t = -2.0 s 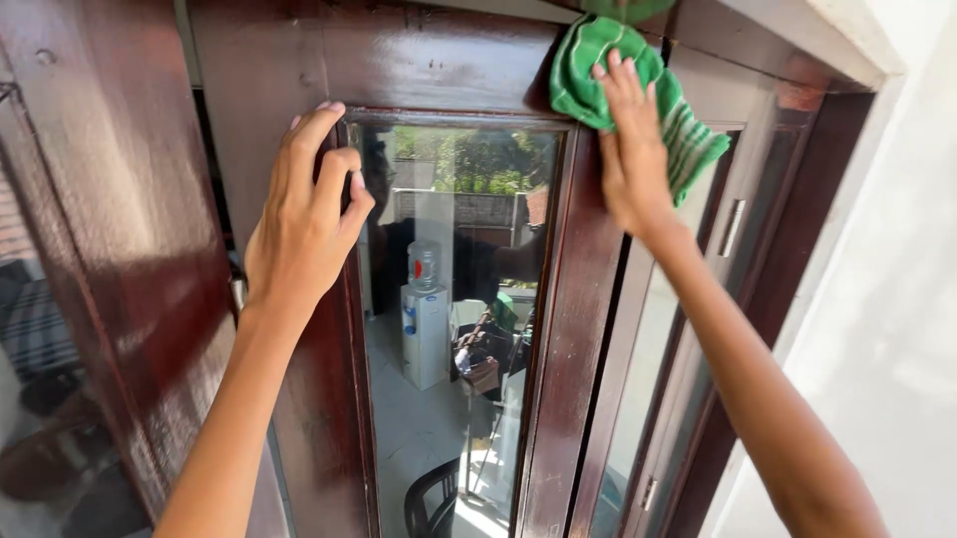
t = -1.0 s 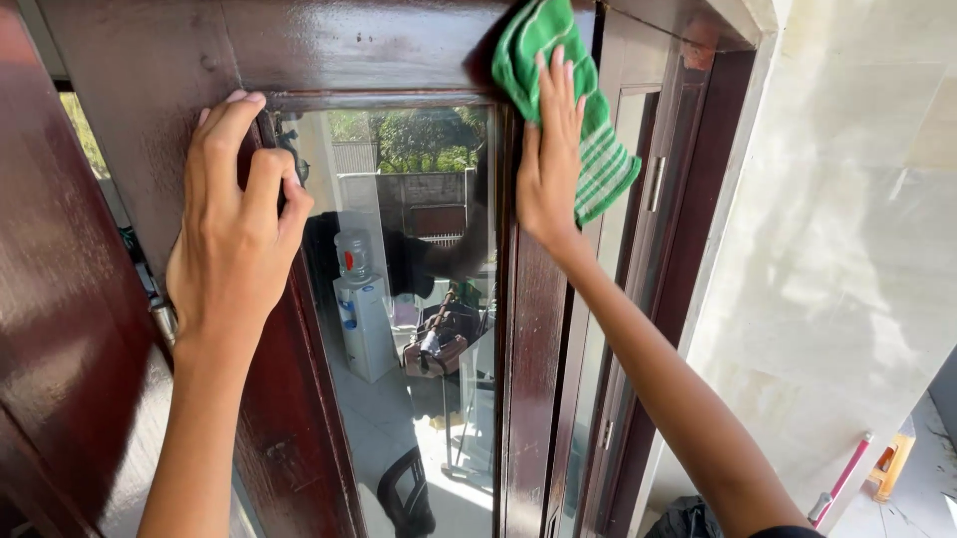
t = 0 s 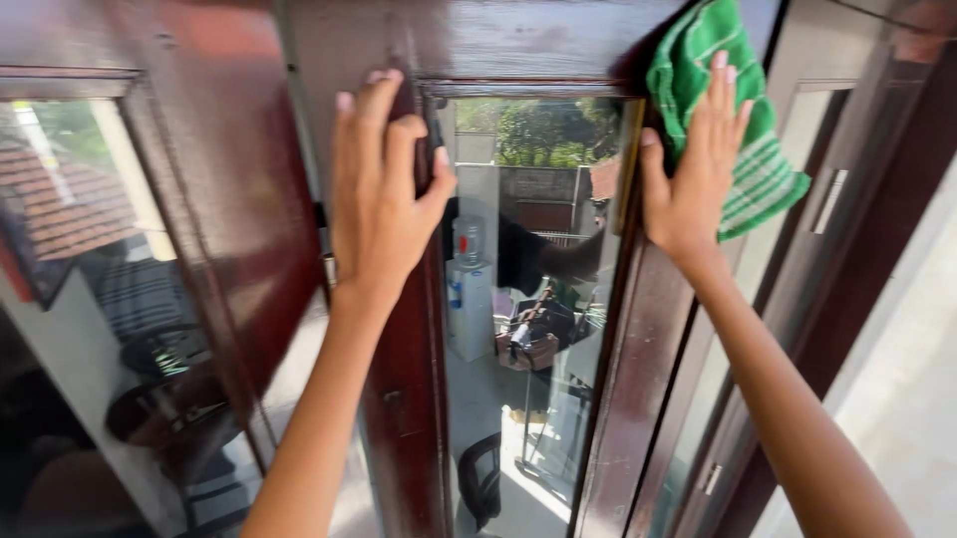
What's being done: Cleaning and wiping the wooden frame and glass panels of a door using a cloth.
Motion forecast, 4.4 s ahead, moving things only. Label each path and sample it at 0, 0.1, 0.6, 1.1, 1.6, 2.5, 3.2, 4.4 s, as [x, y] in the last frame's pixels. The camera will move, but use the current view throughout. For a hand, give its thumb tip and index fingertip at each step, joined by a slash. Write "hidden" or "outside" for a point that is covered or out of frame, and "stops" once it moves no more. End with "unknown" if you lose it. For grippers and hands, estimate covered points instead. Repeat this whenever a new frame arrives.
green striped cloth: [724, 123] [714, 122] [694, 154] [706, 148] [685, 225] [701, 136] [726, 136] [682, 247]
left hand: [431, 148]/[409, 137] [427, 151]/[412, 140] [420, 151]/[404, 154] [425, 156]/[421, 152] [420, 158]/[415, 153] [422, 149]/[417, 157] [427, 142]/[420, 149] [433, 137]/[427, 147]
right hand: [647, 128]/[701, 69] [641, 132]/[694, 70] [639, 168]/[680, 105] [652, 164]/[674, 109] [647, 234]/[667, 184] [659, 139]/[679, 83] [679, 132]/[712, 76] [638, 248]/[654, 195]

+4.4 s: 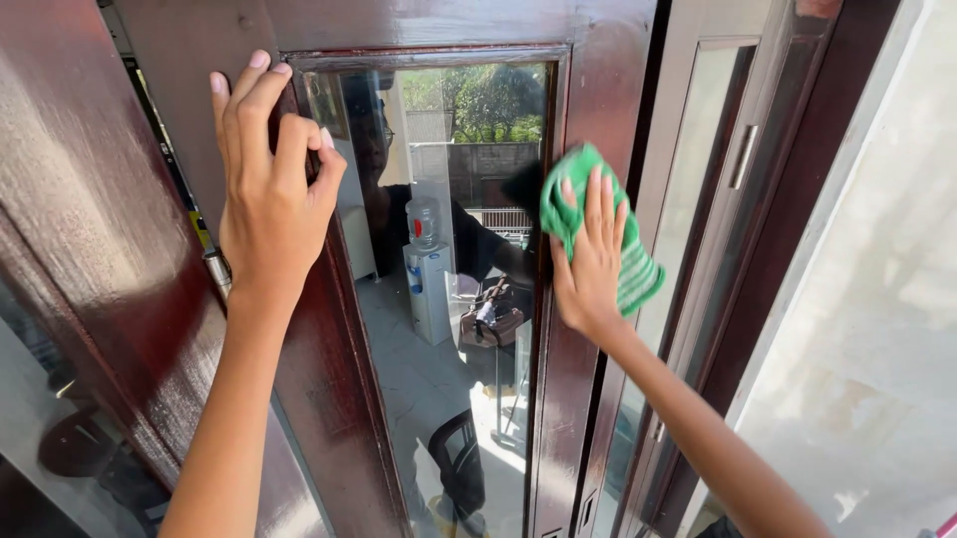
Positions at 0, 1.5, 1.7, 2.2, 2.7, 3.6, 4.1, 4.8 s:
green striped cloth: [598, 227] [586, 241] [587, 204] [572, 250] [550, 366] [554, 359] [568, 227] [579, 188]
left hand: [314, 135]/[307, 148] [335, 287]/[327, 284] [332, 290]/[327, 291] [331, 282]/[330, 286] [333, 285]/[335, 290] [341, 280]/[332, 288] [342, 269]/[334, 279] [340, 271]/[337, 285]
right hand: [557, 231]/[567, 175] [543, 252]/[562, 200] [542, 222]/[562, 166] [533, 258]/[556, 209] [514, 373]/[524, 329] [515, 365]/[520, 325] [528, 248]/[546, 193] [538, 201]/[587, 143]

